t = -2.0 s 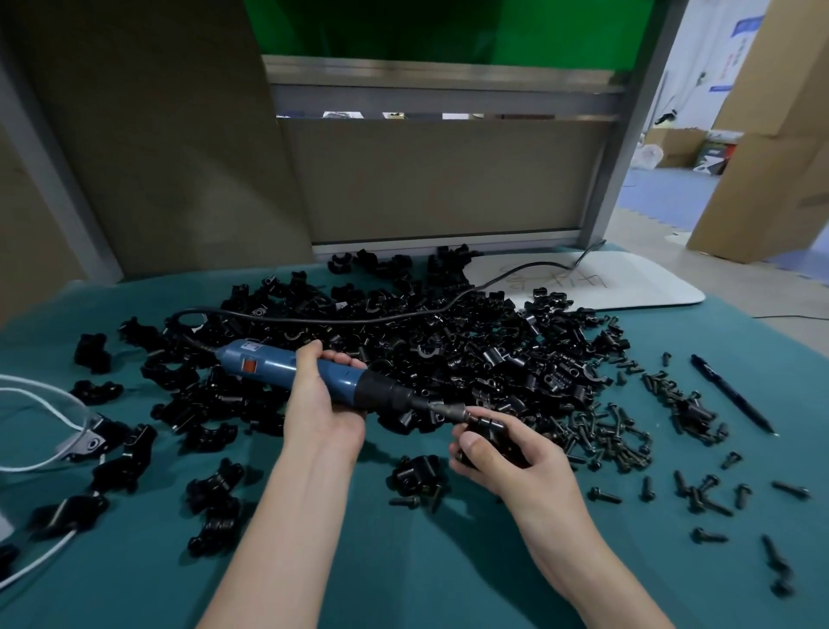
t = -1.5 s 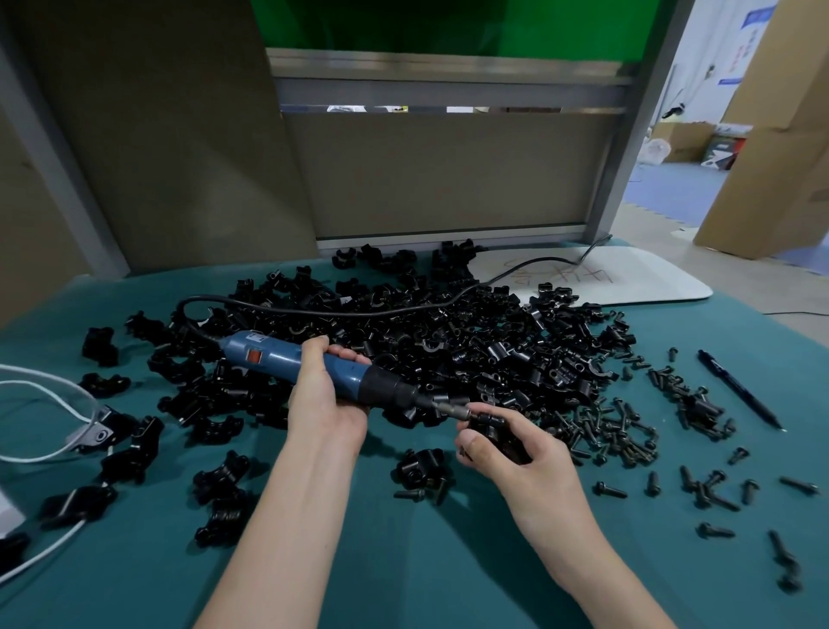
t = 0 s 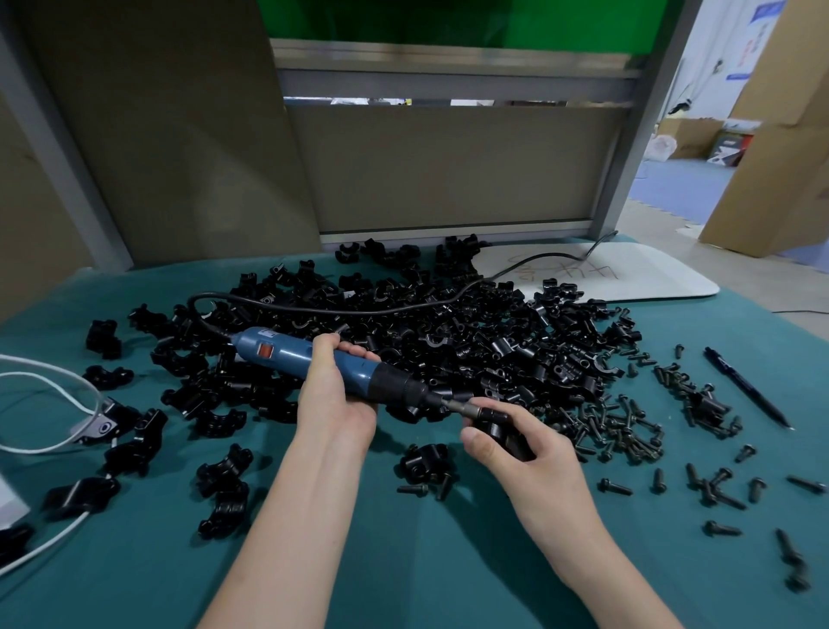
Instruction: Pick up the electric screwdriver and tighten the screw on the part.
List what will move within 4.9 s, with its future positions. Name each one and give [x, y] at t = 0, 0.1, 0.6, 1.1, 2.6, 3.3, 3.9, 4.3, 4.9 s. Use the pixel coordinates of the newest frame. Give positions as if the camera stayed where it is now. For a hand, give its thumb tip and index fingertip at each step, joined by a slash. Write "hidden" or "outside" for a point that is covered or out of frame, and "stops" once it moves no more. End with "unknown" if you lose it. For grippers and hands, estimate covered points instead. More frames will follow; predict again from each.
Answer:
blue electric screwdriver: [347, 371] [346, 374] [339, 379] [329, 360] [339, 351] [339, 355] [340, 362] [325, 376] [341, 376]
assembled black clamp: [501, 432] [497, 440] [482, 447] [490, 443] [486, 455] [486, 454] [494, 443] [496, 441] [512, 434]
left hand: [352, 332]/[346, 348] [353, 335]/[345, 351] [343, 337]/[337, 348] [334, 321]/[320, 329] [357, 315]/[345, 324] [358, 322]/[347, 329] [358, 333]/[349, 345] [318, 331]/[317, 347] [383, 325]/[373, 303]
right hand: [463, 433]/[467, 405] [456, 444]/[465, 406] [448, 457]/[442, 412] [487, 413]/[464, 402] [476, 419]/[455, 408] [482, 414]/[462, 409] [476, 427]/[465, 414] [483, 418]/[468, 407] [516, 422]/[485, 398]

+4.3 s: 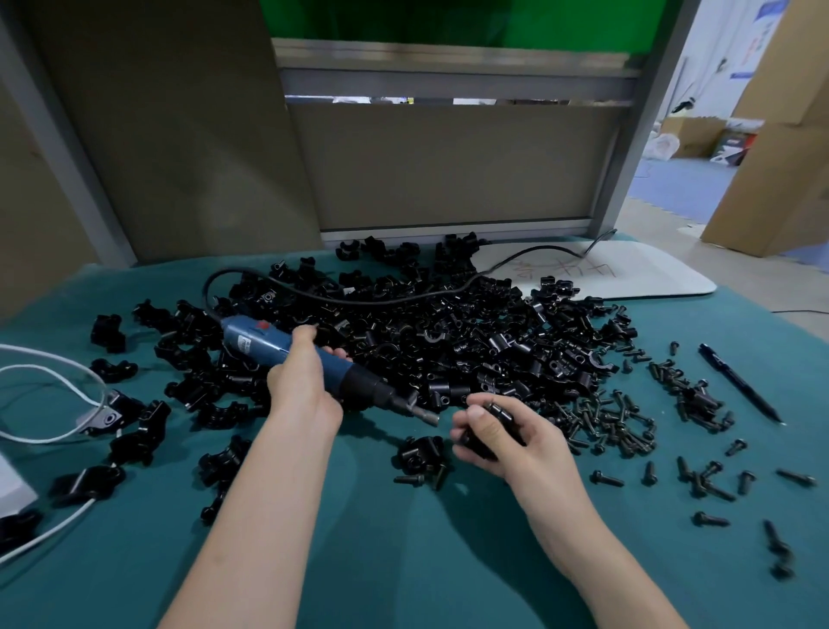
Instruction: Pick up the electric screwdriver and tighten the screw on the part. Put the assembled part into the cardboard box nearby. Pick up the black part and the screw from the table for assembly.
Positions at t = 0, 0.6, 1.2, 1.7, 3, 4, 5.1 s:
blue electric screwdriver: [324, 370] [341, 371] stops
assembled black clamp: [490, 432] [506, 426] [479, 468] [484, 491] hidden hidden hidden
black clamp body: hidden hidden hidden hidden hidden [456, 430] [473, 425]
left hand: [317, 326]/[316, 341] [381, 319]/[371, 298] [478, 482]/[467, 452] [479, 502]/[483, 502] [471, 512]/[464, 457] [251, 367]/[177, 360] [278, 380]/[255, 359]
right hand: [477, 409]/[463, 399] [511, 414]/[480, 392] [493, 445]/[459, 439] [509, 475]/[483, 463] [603, 520]/[594, 458] [431, 426]/[447, 403] [458, 418]/[458, 415]

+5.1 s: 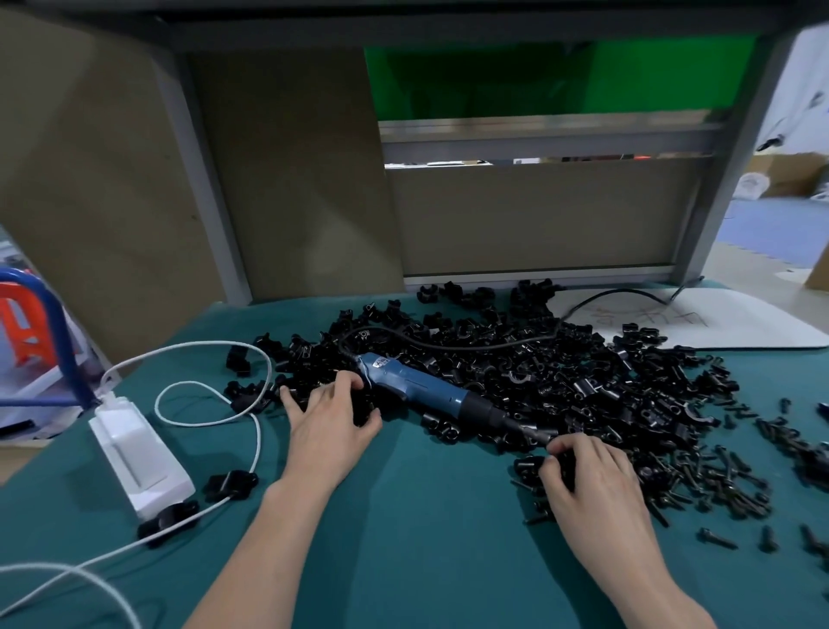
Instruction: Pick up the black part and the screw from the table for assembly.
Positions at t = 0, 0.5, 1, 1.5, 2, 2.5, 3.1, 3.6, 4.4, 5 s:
bunch of black clamp pieces: [356, 405] [337, 435] [321, 462] stops
black clamp body: [565, 467] [577, 473] [503, 522] [530, 509] [535, 485] [511, 494] [524, 501] [527, 504] [809, 511] [735, 516]
black clamp cap: hidden hidden [462, 516] [497, 516] [462, 472] [471, 481] [497, 491] [500, 494] [785, 500] [713, 505]
left hand: [377, 409]/[358, 389] [391, 446]/[384, 427] [504, 505]/[503, 505] [522, 543]/[523, 474] [455, 479]/[464, 461] [456, 472]/[485, 472] [494, 506]/[500, 478] [499, 508]/[502, 481] [605, 545]/[597, 493] [619, 522]/[636, 514]
right hand: [550, 458]/[549, 455] [558, 467]/[547, 450] [502, 499]/[466, 496] [522, 478]/[495, 490] [524, 495]/[528, 476] [506, 491]/[493, 471] [511, 486]/[499, 458] [517, 495]/[495, 466] outside/[773, 481] [754, 494]/[697, 483]

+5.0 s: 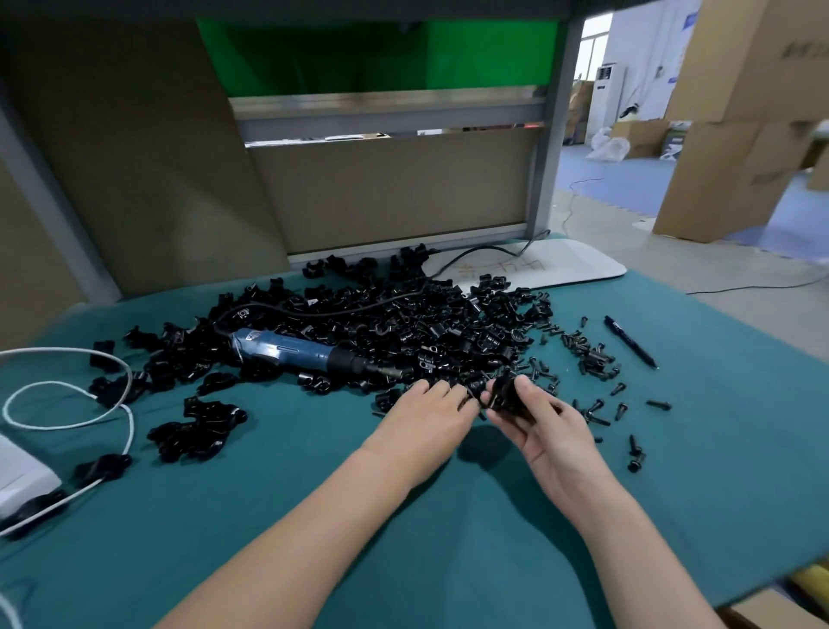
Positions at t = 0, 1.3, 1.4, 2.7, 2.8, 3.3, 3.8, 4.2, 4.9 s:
black clamp body: [512, 398] [464, 428] [464, 430] [463, 434] stops
black clamp cap: [499, 394] [445, 427] [445, 430] [439, 434] stops
left hand: [448, 424]/[462, 416] [430, 414]/[431, 409] [432, 415]/[435, 415] [430, 413]/[430, 438] [431, 416]/[431, 437] [432, 420]/[438, 418] [424, 407]/[420, 449] [434, 417]/[432, 431] [428, 417]/[432, 437]
right hand: [518, 379]/[493, 382] [455, 415]/[443, 402] [451, 418]/[440, 405] [445, 432]/[436, 415] [445, 433]/[435, 417] [449, 425]/[440, 410] [445, 431]/[435, 414] stops

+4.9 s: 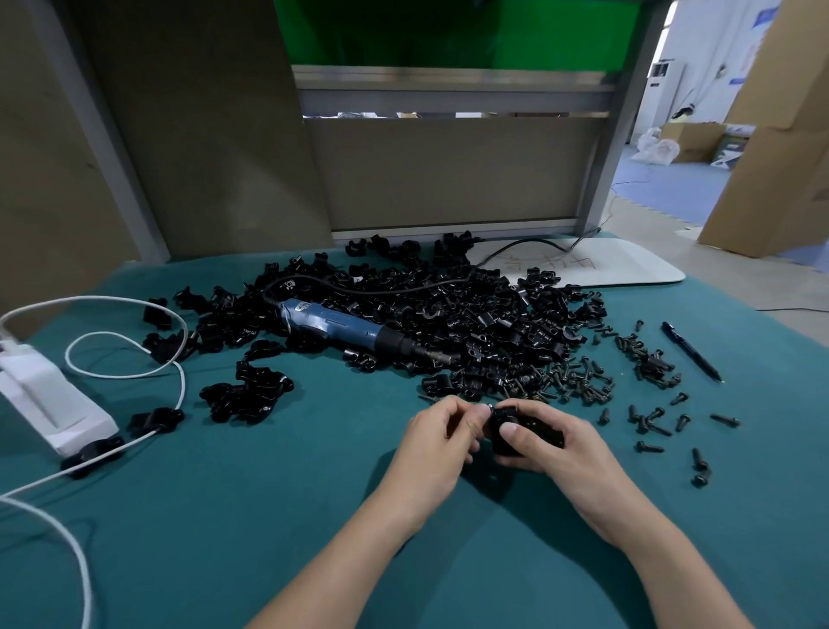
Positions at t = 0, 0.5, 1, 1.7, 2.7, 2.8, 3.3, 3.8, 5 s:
black clamp body: [522, 431] [582, 390] [545, 410] stops
black clamp cap: [496, 428] [567, 387] [531, 405] stops
dark metal screw: hidden [484, 413] [495, 408] [510, 401] [508, 404] hidden hidden hidden [507, 409]
left hand: [483, 406]/[485, 427] [449, 400]/[447, 384] [469, 422]/[491, 393] [511, 402]/[514, 398] [523, 407]/[515, 399] [521, 406]/[516, 417] [516, 404]/[510, 425] [517, 411]/[514, 429] [518, 413]/[514, 423]
right hand: [505, 423]/[491, 407] [595, 375]/[564, 375] [550, 389]/[521, 391] [550, 387]/[523, 386] [539, 391]/[517, 386] stops

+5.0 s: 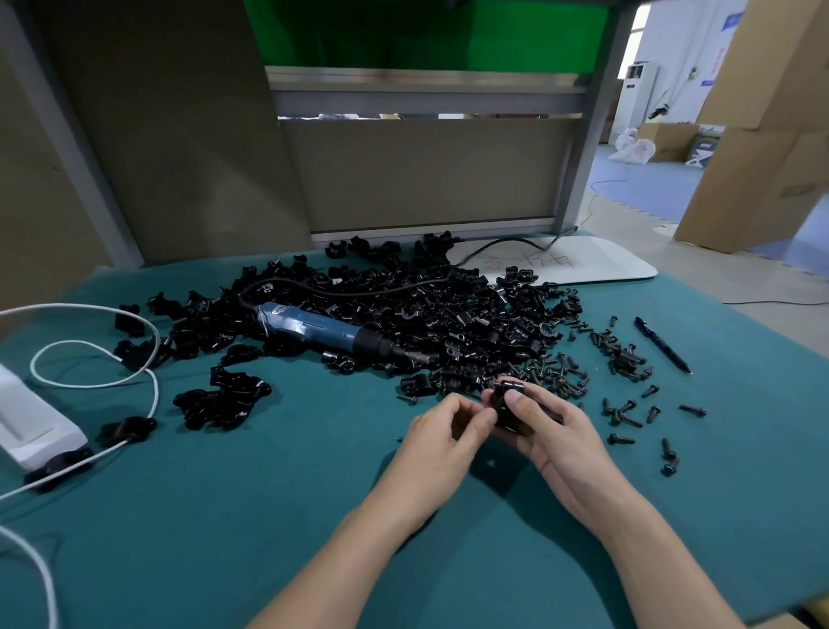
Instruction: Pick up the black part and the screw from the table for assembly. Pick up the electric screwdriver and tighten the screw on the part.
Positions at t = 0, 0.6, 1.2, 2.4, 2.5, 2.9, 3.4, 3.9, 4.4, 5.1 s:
blue electric screwdriver: [342, 336] [342, 336] [343, 331] [353, 308] [353, 312] [361, 314] [362, 320] [362, 316] [367, 317] [369, 322]
black clamp body: [517, 406] [517, 405] [473, 369] [492, 357] stops
black clamp cap: [500, 403] [499, 403] [459, 368] [474, 355] stops
left hand: [492, 409]/[489, 420] [488, 423]/[492, 419] [334, 307]/[318, 335] [348, 273]/[343, 285] [347, 276]/[342, 288] [354, 282]/[350, 294] [357, 289]/[351, 301] [361, 287]/[354, 298] [365, 290]/[359, 301] [366, 295]/[360, 304]
right hand: [510, 393]/[491, 384] [503, 393]/[484, 388] [465, 363]/[454, 351] [482, 351]/[473, 338] [479, 352]/[470, 339] [478, 353]/[471, 340] [477, 356]/[466, 347] [479, 356]/[467, 348] [479, 357]/[467, 351] [480, 353]/[470, 345]

